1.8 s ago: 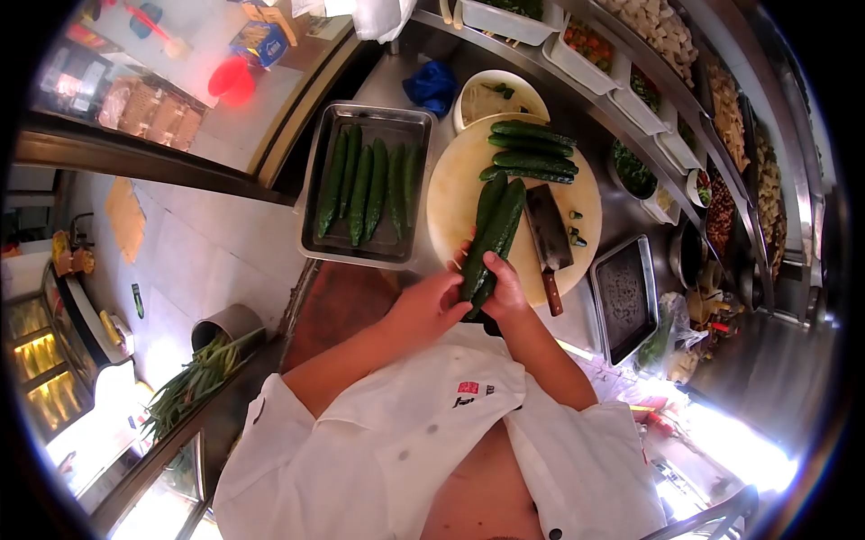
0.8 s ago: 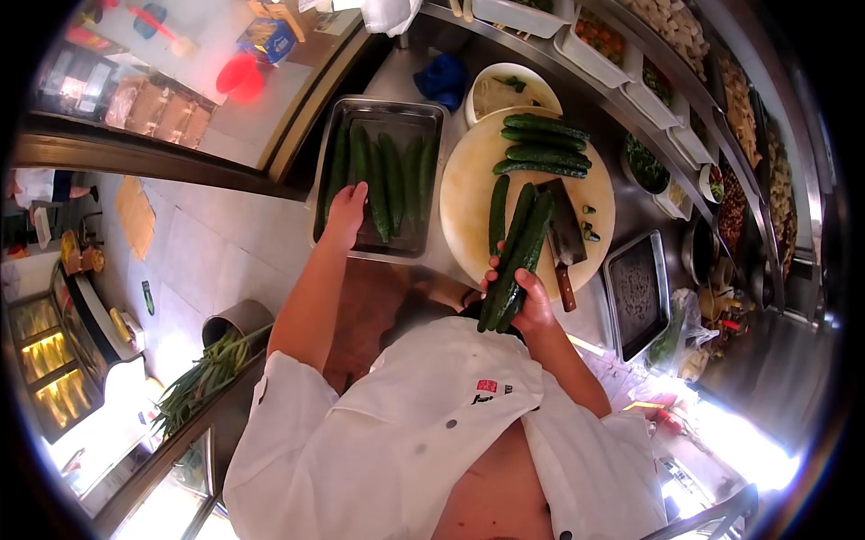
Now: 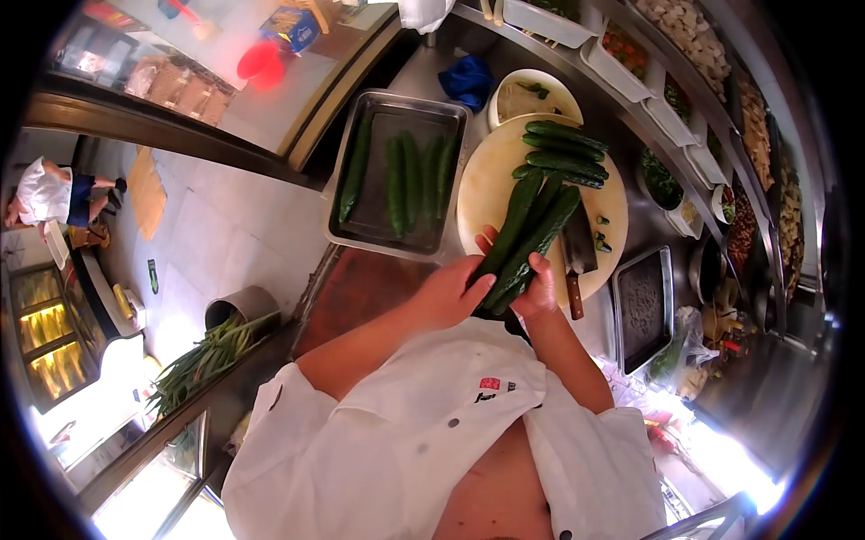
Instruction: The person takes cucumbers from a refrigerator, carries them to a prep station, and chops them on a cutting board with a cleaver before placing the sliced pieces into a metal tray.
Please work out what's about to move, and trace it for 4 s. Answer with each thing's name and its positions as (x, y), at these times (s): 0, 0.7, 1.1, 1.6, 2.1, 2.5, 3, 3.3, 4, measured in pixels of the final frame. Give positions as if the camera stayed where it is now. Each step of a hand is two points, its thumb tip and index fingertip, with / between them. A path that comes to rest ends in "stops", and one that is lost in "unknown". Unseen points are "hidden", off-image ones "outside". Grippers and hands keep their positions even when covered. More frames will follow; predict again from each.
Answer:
large bunch of cucumbers: (528, 243) (533, 260) (552, 271) (555, 265) (544, 250) (543, 250) (468, 213) (436, 217) (355, 214)
green cucumber: (508, 227) (520, 253) (539, 265) (541, 259) hidden hidden hidden hidden hidden
green cucumber: (430, 181) (430, 181) (430, 181) (441, 186) (464, 209) (520, 237) hidden hidden hidden
left hand: (491, 280)/(489, 269) (437, 234)/(434, 222) (432, 209)/(410, 192) (436, 207)/(435, 208) (459, 219)/(469, 207) (506, 240)/(520, 226) (433, 241)/(466, 225) (396, 247)/(435, 224) (322, 238)/(373, 198)
right hand: (534, 254)/(502, 227) (547, 271)/(511, 254) (561, 285)/(524, 269) (555, 283)/(523, 268) (524, 260)/(500, 241) (514, 268)/(511, 243) (438, 284)/(480, 226) (412, 289)/(448, 227) (368, 289)/(391, 222)

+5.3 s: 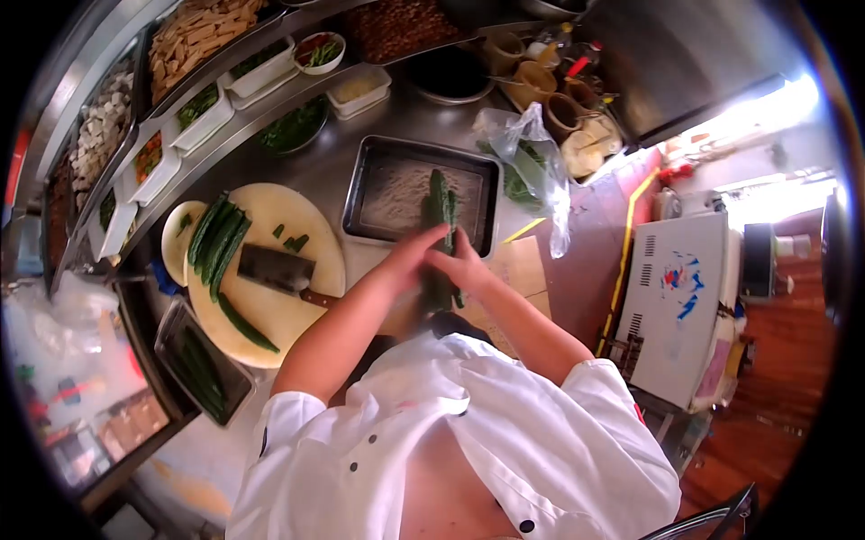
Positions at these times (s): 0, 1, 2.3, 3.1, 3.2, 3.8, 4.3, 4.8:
cleaver with wooden handle: (280, 271) (280, 271) (273, 270) (283, 280) (298, 286) (277, 289) (293, 292) (303, 278)
large bunch of cucumbers: (438, 236) (466, 222) (453, 220) stops
green cucumber: (245, 325) (245, 325) (245, 325) (251, 302) (251, 302) (254, 306) (225, 255) (229, 259)
left hand: (440, 229)/(448, 230) (466, 212)/(458, 210) (208, 379)/(185, 386) (255, 313)/(241, 301) (250, 312)/(236, 299) (246, 321)/(235, 307) (212, 283)/(200, 272) (186, 290)/(177, 281)
right hand: (426, 255)/(442, 227) (474, 229)/(487, 226) (303, 317)/(292, 288) (301, 324)/(311, 316) (317, 320)/(330, 318) (301, 324)/(309, 322) (317, 326)/(325, 320) (322, 315)/(331, 312)

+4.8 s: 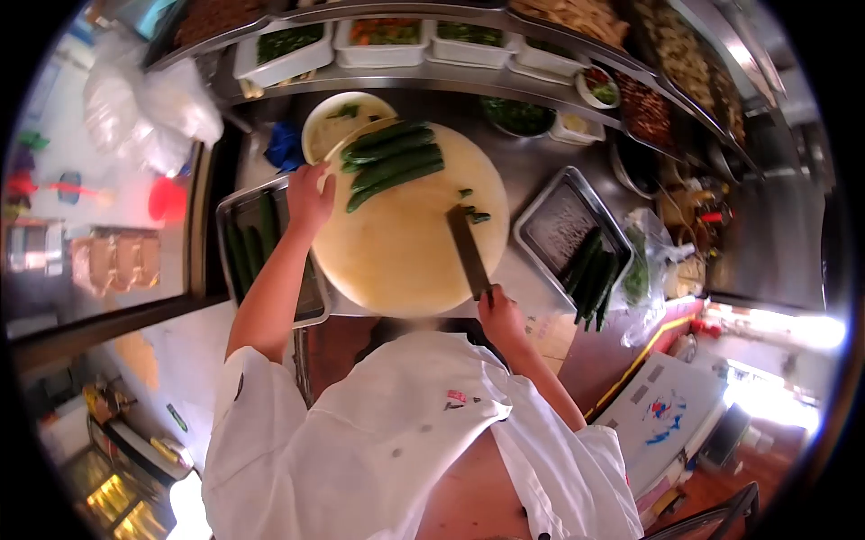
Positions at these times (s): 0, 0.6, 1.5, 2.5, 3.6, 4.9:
cleaver with wooden handle: (468, 251) (464, 243) (451, 245) (461, 240) (445, 233) (447, 235)
small bunch of cucumbers: (251, 248) (257, 250) (314, 268) (395, 236) (394, 236) (400, 185)
left hand: (334, 182)/(328, 165) (281, 267)/(238, 264) (319, 258)/(325, 255) (408, 253)/(395, 214) (417, 251)/(392, 221) (400, 207)/(401, 171)
right hand: (482, 297)/(488, 298) (479, 284)/(486, 284) (474, 297)/(480, 293) (473, 289)/(480, 288) (458, 286)/(466, 283) (459, 283)/(466, 280)

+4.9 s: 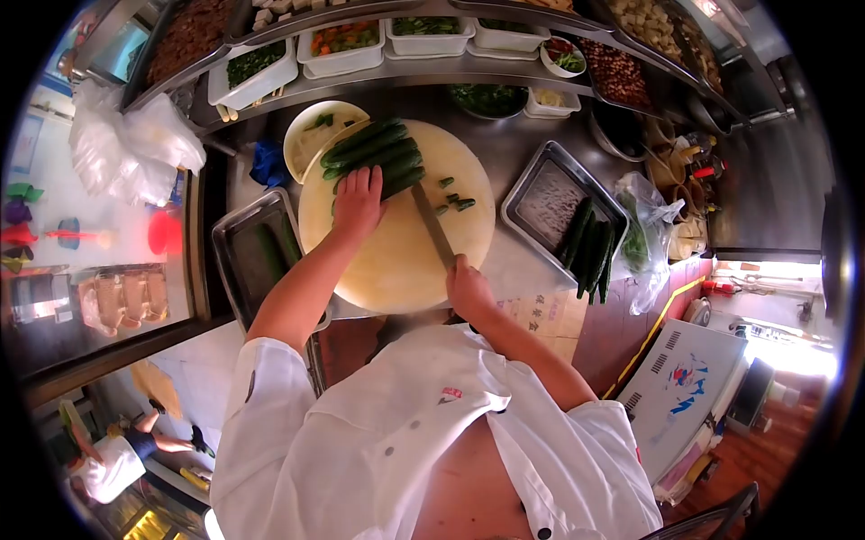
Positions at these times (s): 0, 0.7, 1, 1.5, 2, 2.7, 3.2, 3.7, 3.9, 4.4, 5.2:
cleaver with wooden handle: (432, 225) (432, 225) (431, 226) (433, 235) (440, 233) (441, 231) (415, 236) (415, 236) (424, 242) (445, 242) (459, 260)
pair of cucumbers: (280, 247) (280, 247) (281, 249) (299, 271) (357, 249) (360, 245) (378, 242) (377, 244) (375, 246) (380, 188) (380, 188)
left hand: (383, 204)/(378, 169) (291, 263)/(265, 263) (292, 252)/(268, 255) (289, 251)/(295, 253) (373, 281)/(355, 253) (359, 268)/(348, 252) (380, 262)/(367, 249) (381, 267)/(368, 246) (374, 267)/(364, 232) (369, 173)/(365, 136) (572, 232)/(593, 232)
right hand: (451, 270)/(458, 266) (448, 269)/(457, 264) (448, 269)/(458, 261) (454, 279)/(462, 272) (461, 277)/(468, 271) (462, 275)/(468, 268) (444, 282)/(451, 274) (439, 280)/(446, 273) (446, 284)/(452, 277) (465, 286)/(471, 283) (465, 299)/(460, 279)

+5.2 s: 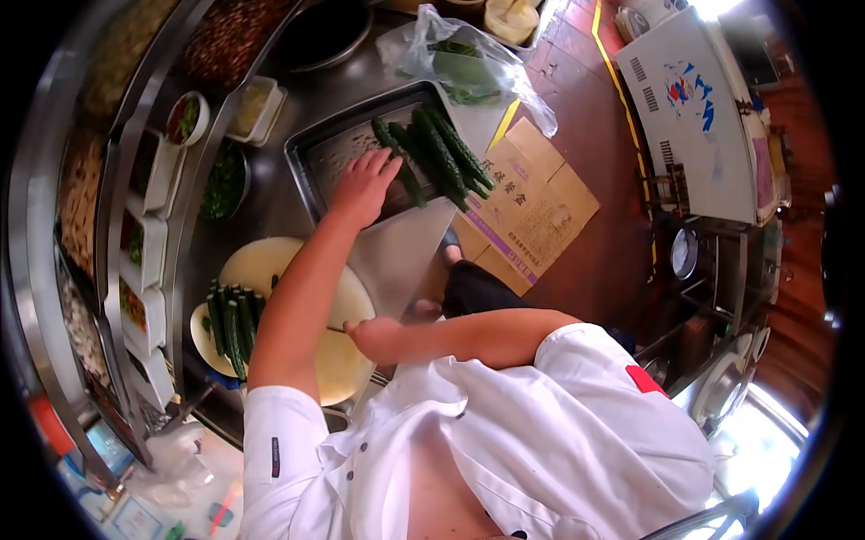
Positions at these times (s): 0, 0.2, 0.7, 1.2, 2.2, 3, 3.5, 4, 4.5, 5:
cleaver with wooden handle: (333, 328) (339, 322) (319, 320) (303, 340) (298, 340) (287, 361) (287, 369) (295, 360) (290, 363) (277, 298)
pair of cucumbers: (397, 162) (399, 166) (319, 201) (306, 349) (312, 347) (313, 349) (312, 350) (282, 351) (274, 339) (275, 346)
left hand: (378, 186)/(393, 159) (398, 162)/(419, 144) (301, 234)/(284, 212) (315, 382)/(297, 380) (321, 378)/(293, 372) (322, 378)/(298, 377) (322, 378)/(297, 378) (290, 375)/(263, 375) (277, 359)/(254, 360) (292, 336)/(272, 334)
right hand: (369, 346)/(353, 332) (367, 338)/(352, 326) (356, 332)/(353, 326) (354, 338)/(354, 322) (361, 346)/(355, 333) (347, 352)/(348, 339) (351, 360)/(348, 348) (351, 348)/(356, 337) (352, 352)/(351, 340) (343, 291)/(345, 279)

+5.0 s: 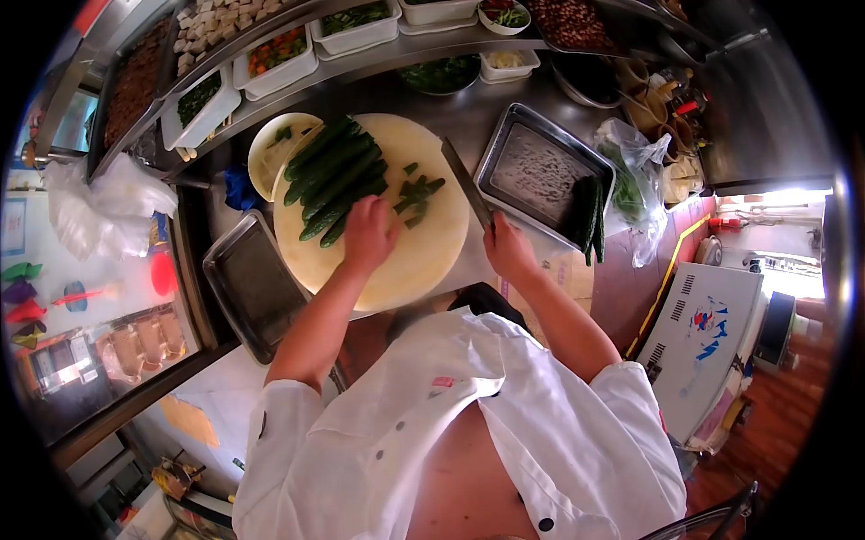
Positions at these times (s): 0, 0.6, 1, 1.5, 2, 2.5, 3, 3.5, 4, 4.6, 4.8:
cleaver with wooden handle: (466, 182) (457, 200) (453, 215) (423, 216) (371, 214) (439, 224) (393, 237) (402, 230) stops
handful of cucumber ends: (416, 196) (426, 215) (431, 216) (401, 206) (363, 209) (316, 262) (326, 293) (426, 282) (668, 209) (671, 171) hidden
clear plastic bag of scraps: (631, 181) (631, 181) (631, 181) (631, 181) (631, 181) (631, 181) (631, 181) (631, 181) (632, 180) (694, 187) (666, 188)
left hand: (392, 218)/(380, 199) (436, 231)/(419, 192) (445, 224)/(433, 195) (407, 193)/(400, 181) (339, 199)/(348, 185) (295, 251)/(306, 239) (303, 281)/(315, 266) (416, 255)/(437, 254) (669, 188)/(676, 196) (663, 159)/(654, 159) (628, 194)/(627, 187)
right hand: (488, 229)/(493, 223) (489, 234)/(490, 227) (479, 247)/(480, 251) (443, 265)/(451, 260) (411, 279)/(416, 247) (469, 270)/(470, 243) (448, 255)/(434, 239) (619, 259)/(624, 260) (652, 241)/(632, 241) (724, 227)/(725, 215) (711, 231)/(709, 227)

